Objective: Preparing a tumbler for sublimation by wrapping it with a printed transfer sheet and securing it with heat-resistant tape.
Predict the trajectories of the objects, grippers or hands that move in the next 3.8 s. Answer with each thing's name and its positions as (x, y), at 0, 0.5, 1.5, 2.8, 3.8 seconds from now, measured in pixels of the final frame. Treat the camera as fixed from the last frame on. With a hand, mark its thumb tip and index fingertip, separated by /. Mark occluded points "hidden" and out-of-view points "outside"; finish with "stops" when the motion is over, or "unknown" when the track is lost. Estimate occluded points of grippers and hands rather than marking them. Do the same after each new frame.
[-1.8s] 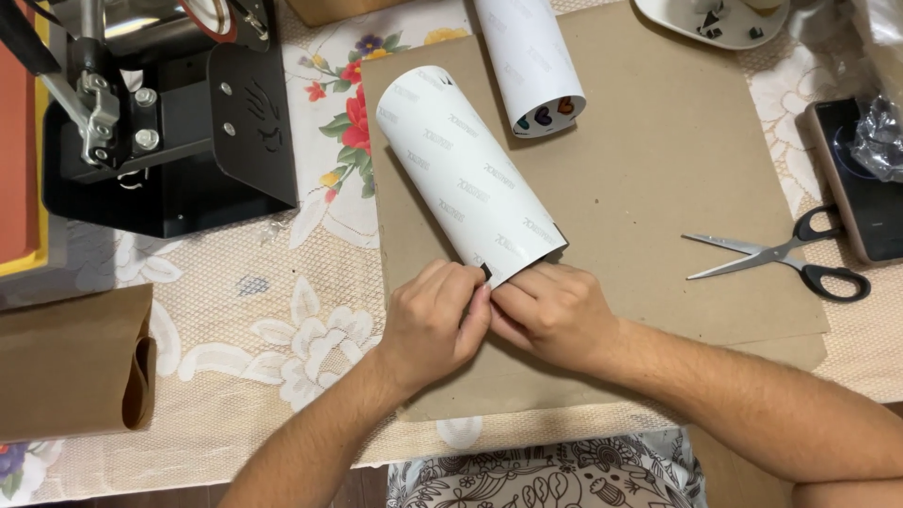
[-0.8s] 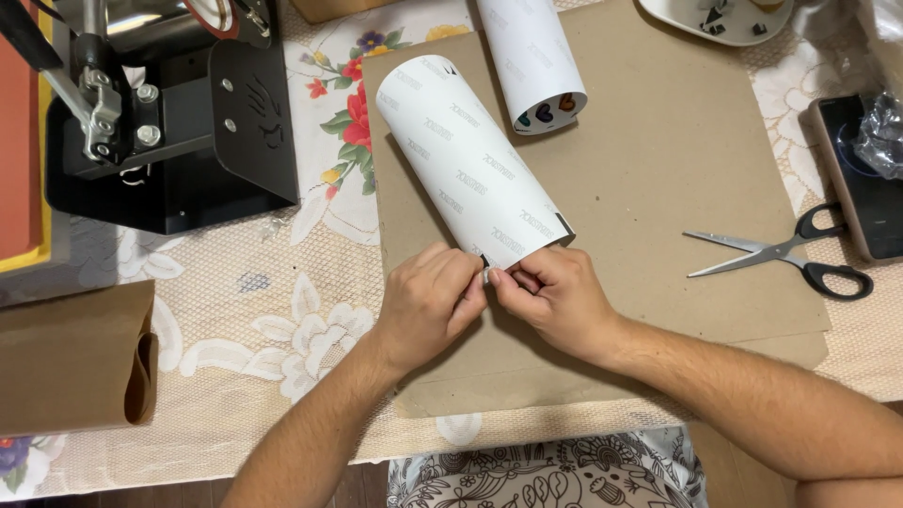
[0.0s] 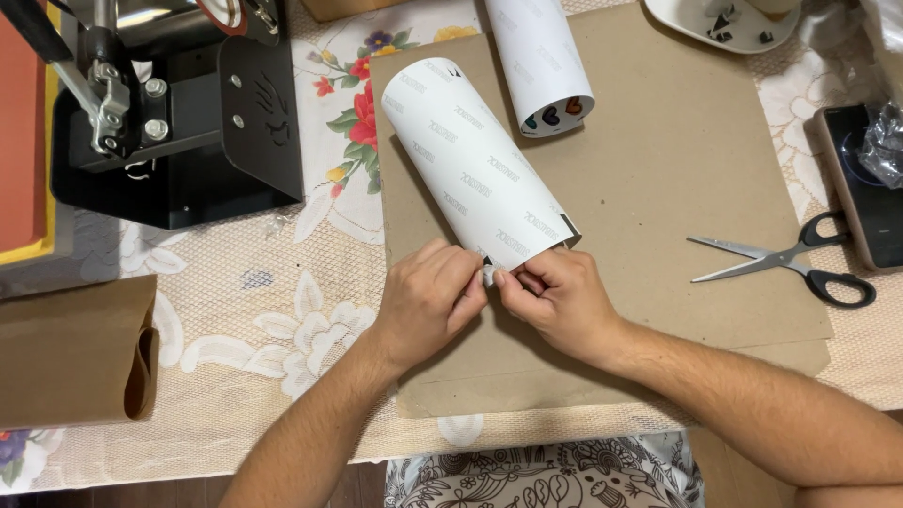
small piece of clear tape: (488, 275) (487, 274) (480, 266) (473, 264) (474, 273)
left hand: (482, 271)/(482, 270) (476, 270)/(478, 269) (470, 266)/(471, 269) (464, 261)/(466, 264) (471, 286)/(464, 277)
right hand: (498, 268)/(534, 301) (497, 270)/(531, 300) (499, 269)/(533, 300) (501, 271)/(519, 290) (508, 254)/(508, 290)

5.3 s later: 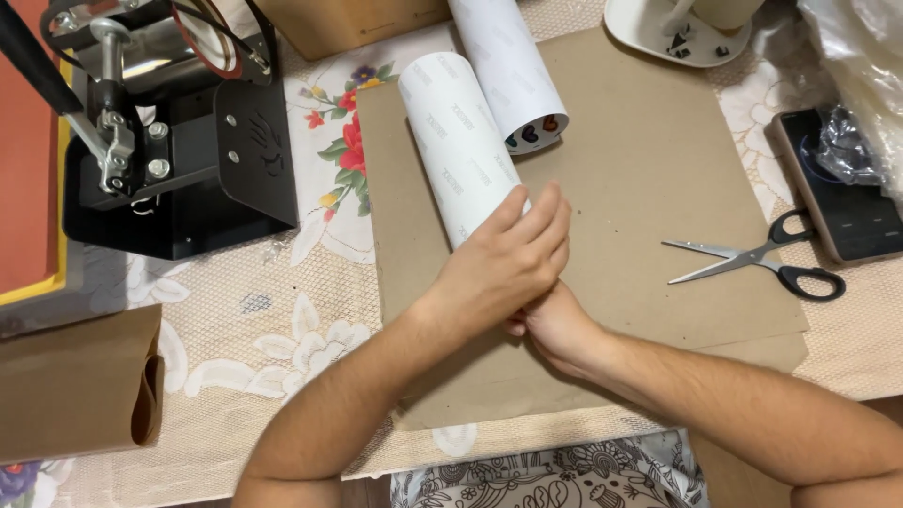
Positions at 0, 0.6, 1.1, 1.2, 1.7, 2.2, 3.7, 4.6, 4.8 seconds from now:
curled white sheet of round black stickers: (459, 148) (445, 185) (436, 197) (441, 196) (451, 188) (456, 190) (473, 194) (460, 194) (457, 192)
left hand: (556, 236)/(556, 228) (437, 264)/(447, 246) (447, 287)/(452, 284) (453, 289)/(454, 284) (463, 296)/(452, 293) (462, 315)/(461, 301) (472, 310)/(474, 304) (479, 305)/(476, 292) (485, 310)/(477, 296)
right hand: (505, 279)/(488, 280) (517, 267)/(506, 277) (487, 280)/(486, 328) (485, 283)/(492, 333) (492, 283)/(488, 320) (492, 287)/(498, 325) (474, 313)/(487, 315) (482, 310)/(490, 315) (481, 313)/(490, 319)

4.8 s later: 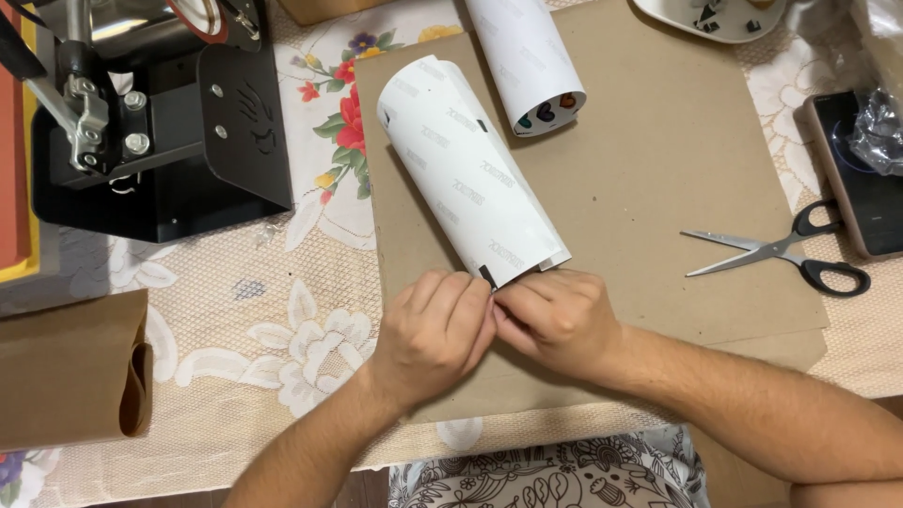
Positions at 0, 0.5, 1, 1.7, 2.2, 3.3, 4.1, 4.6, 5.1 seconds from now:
curled white sheet of round black stickers: (470, 172) (464, 175) (456, 185) (461, 180) (462, 177) (453, 197) stops
left hand: (499, 301)/(490, 285) (491, 302)/(487, 291) (490, 299)/(481, 284) (501, 307)/(486, 290) (504, 306)/(484, 294) (470, 285)/(468, 281) (466, 283)/(464, 280) (463, 279)/(461, 278) (460, 274)/(459, 275)
right hand: (492, 302)/(501, 308) (490, 306)/(507, 312) (493, 301)/(509, 307) (494, 305)/(510, 307) (489, 304)/(509, 311) (489, 303)/(513, 323) stops

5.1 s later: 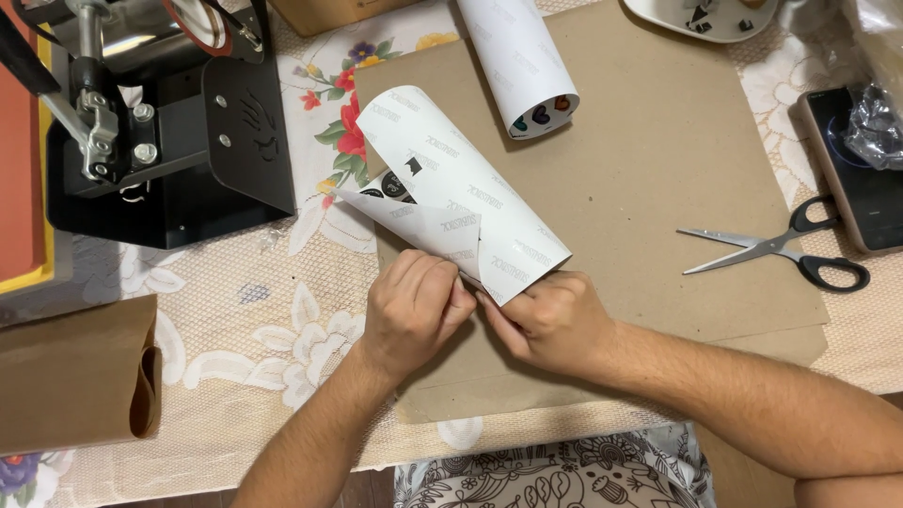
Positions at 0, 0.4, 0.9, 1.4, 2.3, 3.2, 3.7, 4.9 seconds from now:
curled white sheet of round black stickers: (454, 198) (454, 199) (457, 160) (338, 236) stops
small piece of clear tape: hidden hidden (479, 310) hidden hidden (625, 139) (579, 121) hidden
left hand: (456, 275)/(456, 276) (435, 261)/(436, 267) (472, 317)/(467, 315) (540, 298)/(503, 303) (510, 62)/(523, 5) (622, 149)/(630, 123) (568, 122)/(571, 125) (261, 315)/(273, 305)
right hand: (487, 299)/(512, 321) (489, 298)/(512, 321) (500, 259)/(472, 308) (527, 277)/(502, 267) (542, 119)/(530, 51) (699, 23)/(621, 29) (581, 129)/(575, 111) (698, 48)/(695, 40)

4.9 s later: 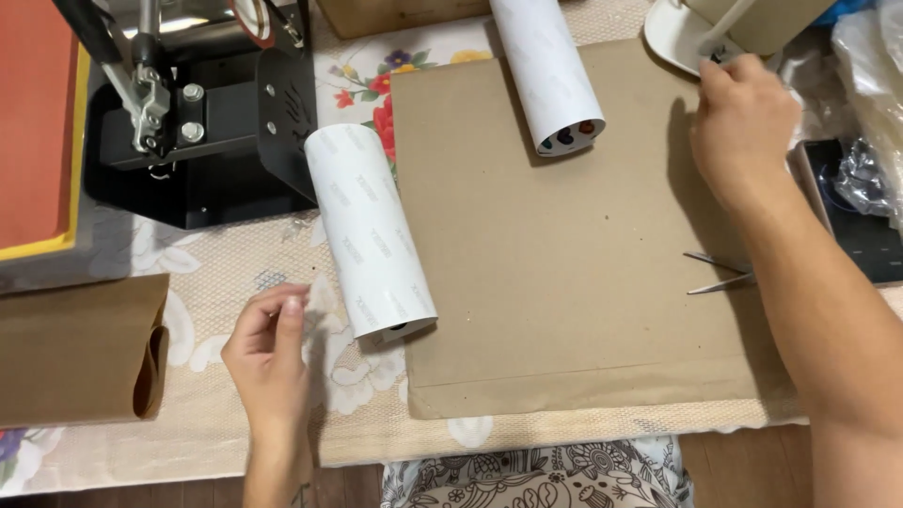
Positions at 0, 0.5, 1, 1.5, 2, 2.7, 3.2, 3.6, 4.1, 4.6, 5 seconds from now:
curled white sheet of round black stickers: (370, 231) (370, 235) (427, 212) (468, 203) (469, 211) (478, 231) (476, 244) (502, 221) (480, 194) (498, 194) (517, 181)
left hand: (293, 301)/(302, 293) (350, 275)/(303, 237) (421, 272)/(416, 218) (408, 288)/(413, 197) (379, 295)/(377, 205) (396, 265)/(412, 233) (418, 271)/(394, 234) (370, 272)/(375, 242) (400, 224)/(362, 179) (459, 246)/(407, 201) (487, 258)/(458, 209)
right hand: (708, 92)/(706, 85) (730, 74)/(724, 69) (547, 233)/(509, 213) (482, 283)/(475, 244) (530, 275)/(528, 242) (598, 285)/(592, 209) (591, 335)/(605, 250) (588, 323)/(620, 249) (545, 320)/(598, 248) (519, 345)/(573, 265) (509, 360)/(571, 266)

